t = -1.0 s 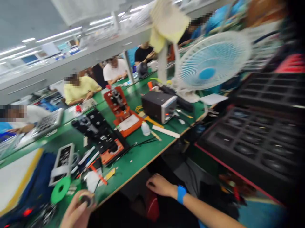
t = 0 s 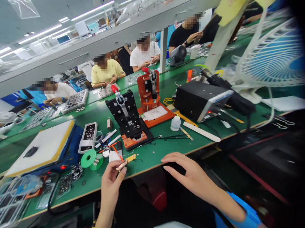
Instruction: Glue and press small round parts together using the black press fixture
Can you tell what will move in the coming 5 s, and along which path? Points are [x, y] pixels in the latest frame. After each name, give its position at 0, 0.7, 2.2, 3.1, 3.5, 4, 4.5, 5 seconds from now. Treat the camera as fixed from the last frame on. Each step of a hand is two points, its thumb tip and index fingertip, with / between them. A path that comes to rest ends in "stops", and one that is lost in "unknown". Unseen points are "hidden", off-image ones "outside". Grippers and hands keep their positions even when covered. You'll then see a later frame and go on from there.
round black and gold watch case: [122, 166] [145, 161] [146, 155] [146, 155] [146, 155] [146, 155] [147, 155] [151, 150]
white wiping cloth: [115, 156] [115, 156] [113, 158] [120, 160] [122, 163] [123, 167] [125, 170] [143, 155]
left hand: [125, 168]/[122, 164] [145, 162]/[143, 161] [113, 161]/[109, 160] [122, 144]/[119, 145] unknown
right hand: [165, 168]/[161, 164] [149, 164]/[148, 159] [165, 144]/[164, 143] [142, 173]/[142, 160] unknown

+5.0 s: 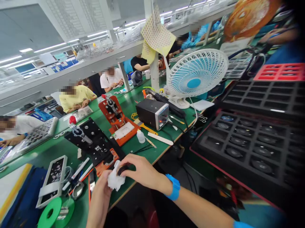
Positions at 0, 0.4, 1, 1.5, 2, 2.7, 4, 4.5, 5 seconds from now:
round black and gold watch case: [121, 170] [119, 174] stops
white wiping cloth: [115, 179] [119, 181] [120, 171] stops
small translucent glue bottle: [141, 137] [141, 137] [140, 136] [141, 151] [137, 165] stops
left hand: [109, 173]/[112, 175] [121, 181]/[117, 175] [119, 181]/[117, 175] [118, 180]/[115, 176] [118, 179]/[115, 175] stops
right hand: [121, 176]/[119, 169] [118, 177]/[116, 171] [140, 140]/[144, 129] [141, 154]/[139, 144] [140, 168]/[133, 162] stops

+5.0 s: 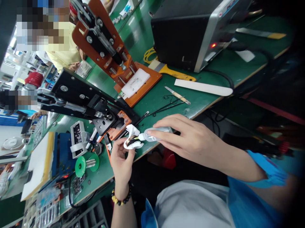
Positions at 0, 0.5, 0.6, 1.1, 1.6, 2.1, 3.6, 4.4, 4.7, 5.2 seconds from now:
round black and gold watch case: [133, 141] [133, 141] [133, 141] [132, 141] [132, 141] [132, 141] [120, 145] [120, 148] [131, 146] [134, 146]
white wiping cloth: [133, 136] [133, 136] [133, 136] [133, 136] [132, 135] [133, 135] [118, 141] [113, 147] [126, 146] [126, 147]
small translucent glue bottle: [157, 134] [157, 134] [158, 134] [160, 132] [161, 133] [163, 133] [156, 92] [157, 95] stops
left hand: [134, 145]/[128, 140] [135, 145]/[128, 140] [135, 145]/[128, 140] [134, 145]/[128, 140] [134, 145]/[127, 141] [135, 145]/[126, 141] [121, 150]/[117, 145] [120, 154]/[118, 148] [130, 150]/[130, 143] [132, 146]/[134, 140]
right hand: [162, 136]/[150, 132] [162, 135]/[151, 131] [163, 135]/[151, 131] [165, 134]/[152, 130] [167, 135]/[155, 130] [168, 135]/[157, 130] [154, 99]/[157, 87] [138, 143]/[132, 139] [137, 146]/[133, 143] [140, 151]/[134, 146]

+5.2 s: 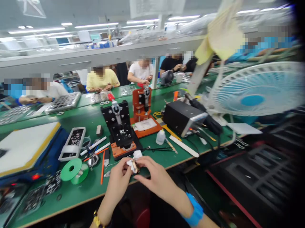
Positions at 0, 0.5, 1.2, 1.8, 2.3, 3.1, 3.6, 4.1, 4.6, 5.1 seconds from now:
round black and gold watch case: [135, 167] [139, 166] [136, 166] [144, 160] [152, 152] [146, 162] [143, 163] stops
white wiping cloth: [133, 162] [132, 166] [123, 172] stops
dark-handled metal pry knife: [107, 158] [107, 158] [107, 152] [108, 165] [126, 159] [128, 162] [127, 162] [127, 162] [128, 163] [130, 163]
left hand: [134, 165]/[136, 162] [133, 168]/[137, 166] [108, 153]/[108, 150] [108, 158]/[106, 153] [126, 156]/[125, 157] [127, 159]/[126, 159] [128, 160]/[126, 159] [127, 159]/[126, 159] [129, 160]/[127, 160] [131, 161]/[128, 161]
right hand: [138, 173]/[136, 166] [142, 170]/[138, 159] [138, 169]/[135, 159] [144, 164]/[143, 156] [153, 158]/[149, 149] [145, 170]/[142, 156] [145, 170]/[140, 157] [146, 170]/[141, 156] [146, 171]/[139, 158] [145, 170]/[140, 160]

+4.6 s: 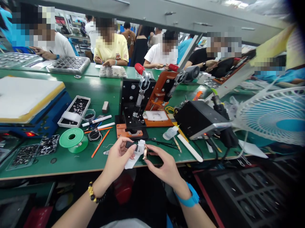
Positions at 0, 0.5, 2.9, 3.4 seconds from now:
dark-handled metal pry knife: [133, 147] [134, 148] [130, 153] [130, 153]
left hand: [136, 145]/[132, 144] [137, 146]/[132, 145] [128, 154]/[131, 150] [129, 153]/[131, 150]

